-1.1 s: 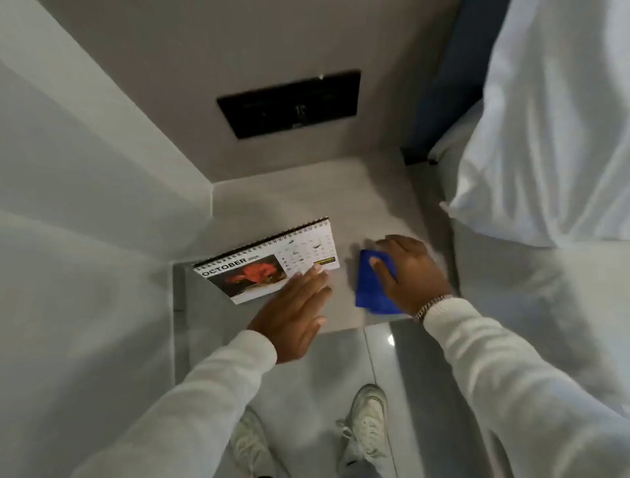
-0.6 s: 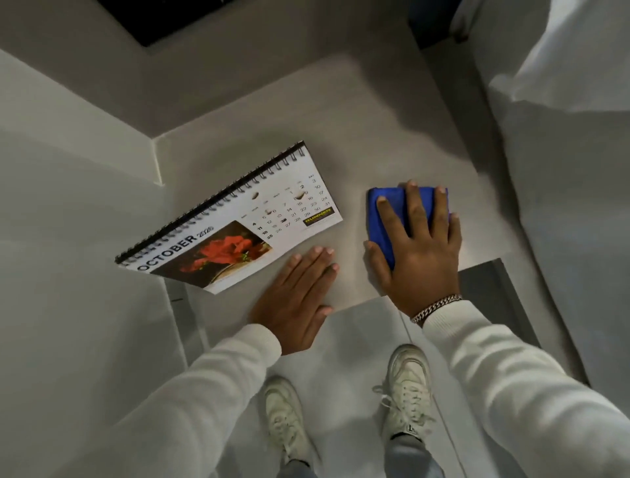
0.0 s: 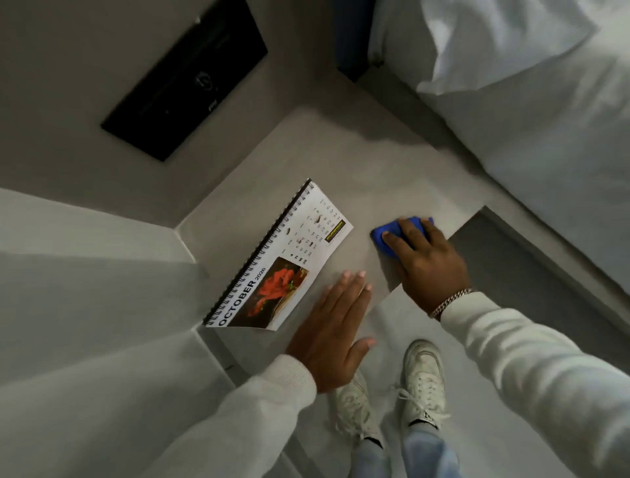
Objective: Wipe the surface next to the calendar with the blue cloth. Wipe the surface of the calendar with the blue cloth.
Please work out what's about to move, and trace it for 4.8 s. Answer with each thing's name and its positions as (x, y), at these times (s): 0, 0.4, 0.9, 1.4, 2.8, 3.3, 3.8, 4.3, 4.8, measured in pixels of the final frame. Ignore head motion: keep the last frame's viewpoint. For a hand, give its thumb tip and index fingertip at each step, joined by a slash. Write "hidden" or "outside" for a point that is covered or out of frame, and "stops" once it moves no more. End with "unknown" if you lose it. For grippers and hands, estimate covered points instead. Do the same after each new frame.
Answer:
blue cloth: (402, 239) (367, 271) (313, 263) (317, 252) (314, 233) (314, 228) (336, 249) (399, 200) (394, 203)
spiral-bound desk calendar: (283, 261) (283, 261) (288, 256) (287, 255) (290, 251) (290, 252) (291, 249) (294, 256) (294, 256)
left hand: (373, 335)/(365, 285) (281, 282)/(262, 216) (284, 290)/(275, 217) (285, 290)/(276, 218) (284, 291)/(275, 220) (284, 290)/(278, 219) (285, 285)/(273, 220) (290, 277)/(256, 227) (192, 329)/(187, 323)
right hand: (405, 258)/(393, 234) (362, 289)/(365, 252) (303, 273)/(322, 244) (306, 261)/(330, 235) (301, 243)/(326, 211) (302, 239)/(327, 207) (340, 267)/(338, 231) (376, 237)/(371, 194) (322, 195)/(330, 176)

